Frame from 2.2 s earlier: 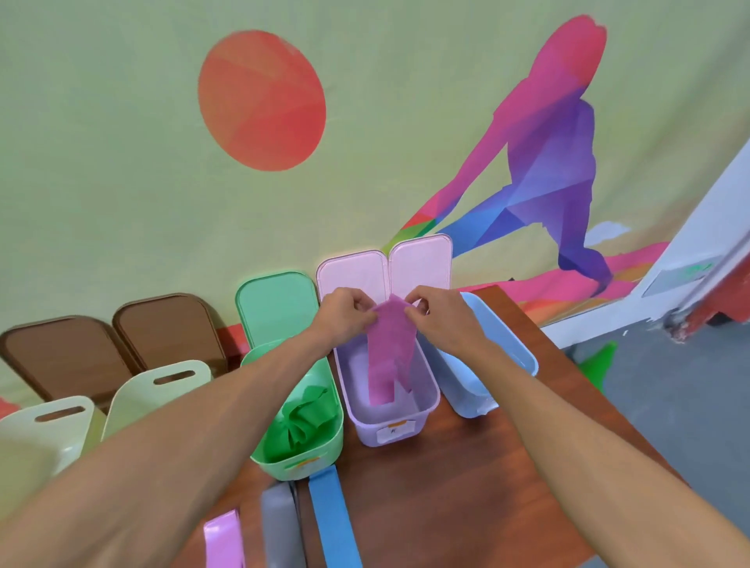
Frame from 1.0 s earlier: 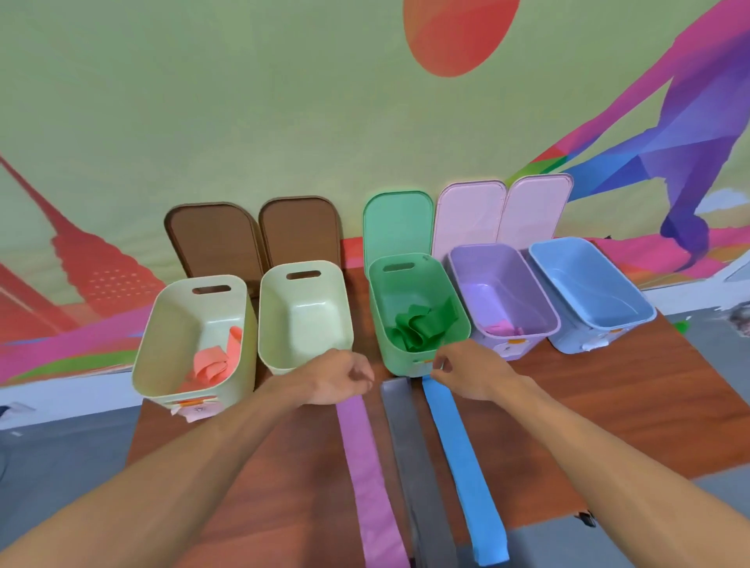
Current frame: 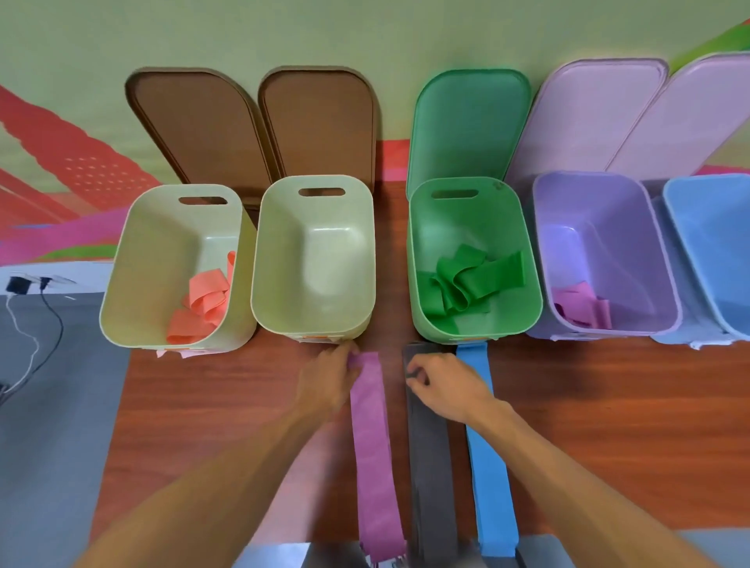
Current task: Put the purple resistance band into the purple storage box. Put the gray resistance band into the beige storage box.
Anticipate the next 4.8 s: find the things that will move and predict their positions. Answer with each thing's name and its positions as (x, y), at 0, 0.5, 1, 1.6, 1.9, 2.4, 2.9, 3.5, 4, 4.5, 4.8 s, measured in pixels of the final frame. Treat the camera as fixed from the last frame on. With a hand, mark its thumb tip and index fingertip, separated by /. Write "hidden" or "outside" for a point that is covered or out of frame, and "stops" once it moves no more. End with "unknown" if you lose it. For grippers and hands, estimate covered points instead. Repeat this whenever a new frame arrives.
purple resistance band: (374, 454) (374, 456) (366, 458) (371, 433) (447, 332) (729, 170) (582, 245) stops
purple resistance band: hidden hidden (382, 409) (429, 384) (525, 338) outside (580, 290) stops
left hand: (357, 365)/(358, 354) (348, 375)/(346, 373) (311, 384)/(312, 380) (364, 380)/(362, 396) (519, 282)/(501, 287) outside (639, 222)/(627, 206) (513, 304)/(520, 292) (411, 398)/(416, 395) (408, 365)/(398, 366) (420, 359)/(422, 347)
right hand: (411, 375)/(407, 368) (400, 370)/(391, 358) (370, 367)/(371, 363) (453, 381)/(465, 385) (649, 286)/(656, 311) outside (677, 271)/(670, 263) (612, 327)/(615, 330) (507, 394)/(504, 385) (481, 398)/(478, 384) (487, 394)/(483, 382)

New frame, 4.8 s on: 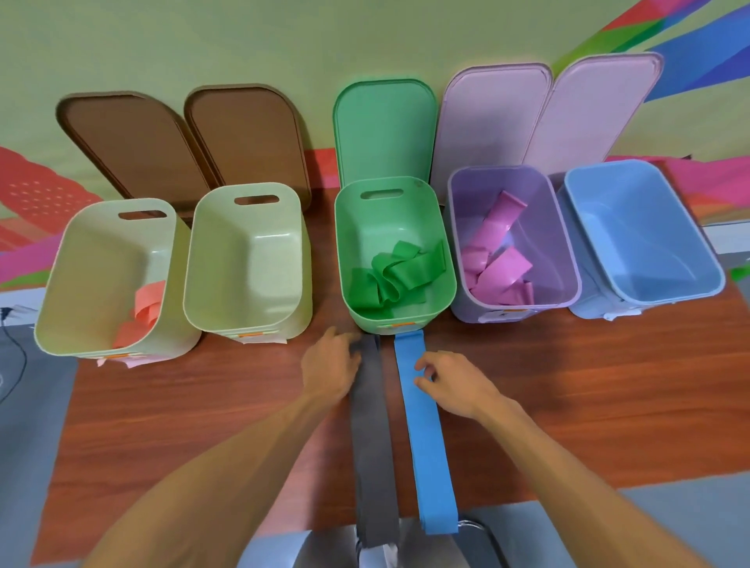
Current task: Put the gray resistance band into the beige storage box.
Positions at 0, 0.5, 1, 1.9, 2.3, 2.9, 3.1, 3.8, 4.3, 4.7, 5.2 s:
gray resistance band: (373, 439) (373, 439) (367, 443) (341, 431) (343, 434) (379, 422) (395, 385) (285, 158) (218, 208) (247, 277) (247, 277)
gray resistance band: hidden hidden hidden (381, 408) (379, 407) (423, 402) (436, 379) (339, 189) (265, 175) (290, 278) (290, 278)
left hand: (355, 348)/(360, 338) (356, 339)/(355, 334) (339, 353)/(339, 350) (288, 352)/(295, 343) (283, 373)/(301, 358) (349, 359)/(352, 355) (372, 325)/(372, 326) (193, 35)/(160, 24) (127, 124)/(105, 123) (158, 234)/(167, 231) (256, 314)/(263, 317)
right hand: (416, 375)/(416, 365) (416, 385)/(418, 386) (396, 366)/(396, 358) (380, 377)/(373, 354) (381, 380)/(381, 367) (418, 378)/(418, 371) (439, 370)/(432, 365) (298, 50)/(304, 62) (174, 58)/(199, 81) (245, 232)/(241, 232) (322, 319)/(323, 320)

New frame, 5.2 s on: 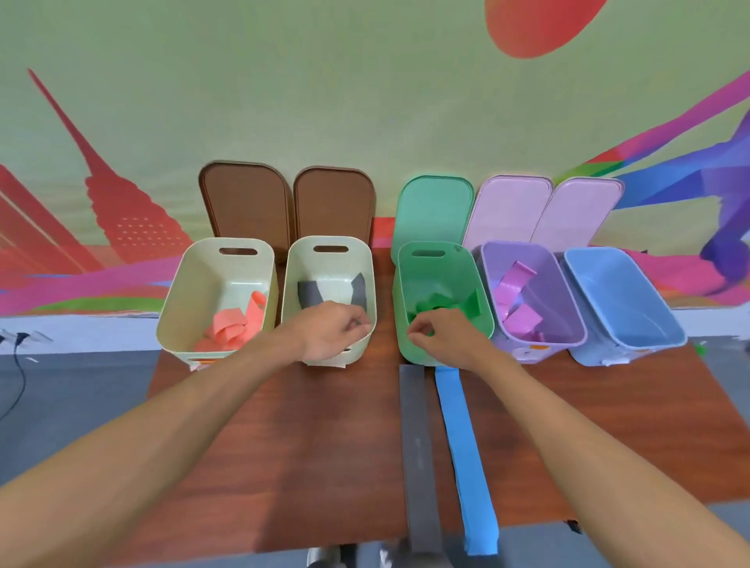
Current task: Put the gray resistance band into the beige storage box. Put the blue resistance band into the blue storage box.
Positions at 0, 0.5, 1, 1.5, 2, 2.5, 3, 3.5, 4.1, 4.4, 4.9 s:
gray resistance band: (418, 459) (418, 459) (418, 459) (418, 458) (404, 450) (400, 445) (408, 369) (383, 244) (326, 254) (325, 326) (325, 326)
gray resistance band: hidden hidden hidden hidden (420, 435) (418, 440) (436, 395) (432, 285) (358, 241) (349, 301) (349, 301)
left hand: (369, 323)/(366, 329) (402, 381)/(400, 381) (408, 377)/(405, 367) (398, 381)/(401, 375) (363, 385)/(368, 383) (370, 379)/(375, 383) (400, 316)/(399, 317) (395, 150)/(394, 152) (323, 208)/(327, 210) (324, 274)/(335, 271) (415, 358)/(421, 358)
right hand: (412, 334)/(408, 336) (455, 391)/(448, 394) (459, 404)/(450, 401) (433, 388)/(417, 374) (419, 386)/(403, 365) (427, 383)/(421, 373) (447, 352)/(452, 348) (453, 190)/(455, 198) (371, 195)/(361, 189) (378, 273)/(375, 274) (476, 371)/(477, 372)

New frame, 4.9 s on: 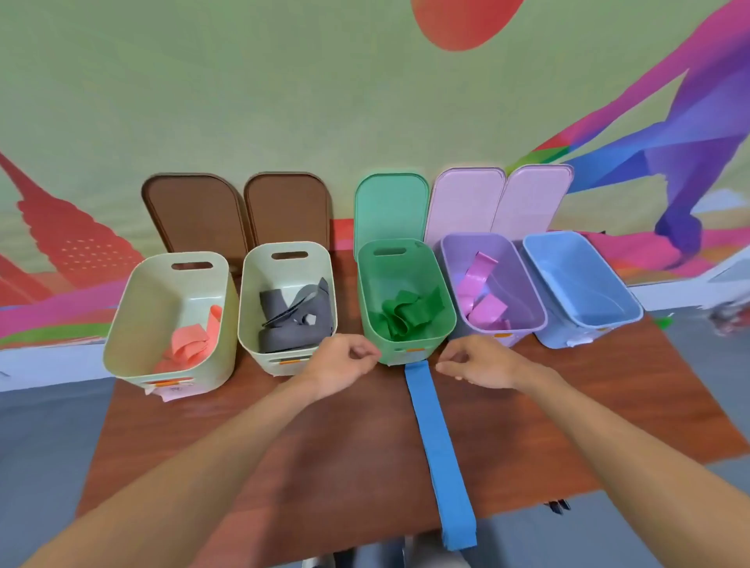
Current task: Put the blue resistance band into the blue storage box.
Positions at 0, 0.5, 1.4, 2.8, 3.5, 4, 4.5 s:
blue resistance band: (441, 453) (441, 453) (442, 440) (481, 407) (614, 246) (602, 235) (567, 310)
blue resistance band: hidden hidden hidden (487, 419) (623, 268) (623, 244) (587, 317)
left hand: (374, 358)/(381, 357) (423, 393)/(417, 381) (413, 387)/(412, 383) (499, 346)/(500, 343) (666, 185)/(673, 181) (643, 201)/(652, 197) (583, 278)/(586, 278)
right hand: (436, 365)/(438, 366) (479, 387)/(477, 388) (456, 385)/(448, 382) (535, 357)/(542, 363) (713, 199)/(711, 200) (683, 209)/(676, 209) (627, 285)/(617, 282)

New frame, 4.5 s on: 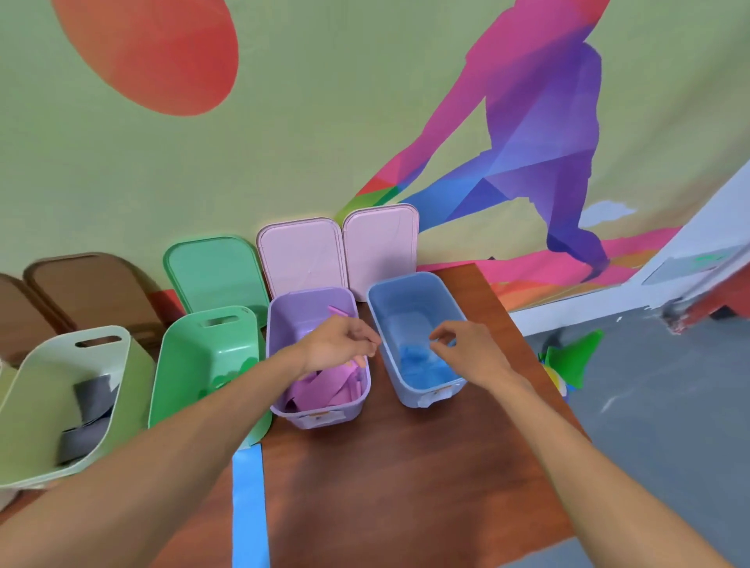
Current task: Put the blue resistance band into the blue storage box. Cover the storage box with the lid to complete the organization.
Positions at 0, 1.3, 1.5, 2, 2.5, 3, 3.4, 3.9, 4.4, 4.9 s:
blue resistance band: (250, 509) (250, 509) (169, 525) (197, 541) (208, 555) (277, 499) (340, 425) (424, 354) (449, 253) (427, 355)
left hand: (370, 347)/(379, 344) (230, 485)/(230, 472) (239, 483)/(232, 472) (227, 523)/(230, 513) (256, 513)/(253, 507) (294, 469)/(291, 467) (341, 402)/(348, 398) (404, 363)/(405, 358) (433, 265)/(434, 264) (395, 319)/(397, 313)
right hand: (435, 343)/(430, 340) (268, 483)/(269, 474) (260, 477)/(263, 458) (253, 468)/(259, 458) (272, 462)/(273, 445) (333, 420)/(333, 420) (390, 390)/(378, 423) (451, 322)/(455, 317) (518, 219)/(519, 217) (456, 316)/(450, 316)

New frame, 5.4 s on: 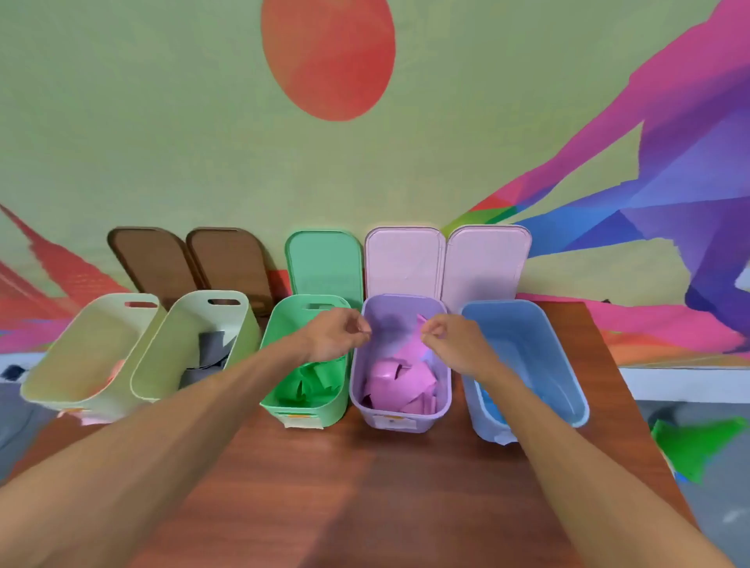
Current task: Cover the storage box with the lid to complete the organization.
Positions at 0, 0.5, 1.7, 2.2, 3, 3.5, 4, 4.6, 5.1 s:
brown box lid: (155, 265) (155, 265) (138, 267) (112, 291) (101, 342) (93, 348) (91, 350) (84, 359) (84, 359)
left hand: (367, 338)/(367, 338) (106, 318)/(114, 320) (100, 230)/(110, 238) (49, 298)/(60, 286) (35, 366)/(43, 360) (29, 376)/(37, 367) (26, 381)/(36, 372) (86, 299)/(102, 291) (172, 224)/(177, 238)
right hand: (430, 338)/(426, 343) (191, 314)/(190, 317) (134, 233)/(148, 235) (99, 296)/(133, 292) (84, 373)/(118, 368) (77, 380)/(110, 366) (82, 386)/(118, 375) (155, 298)/(170, 300) (235, 231)/(254, 240)

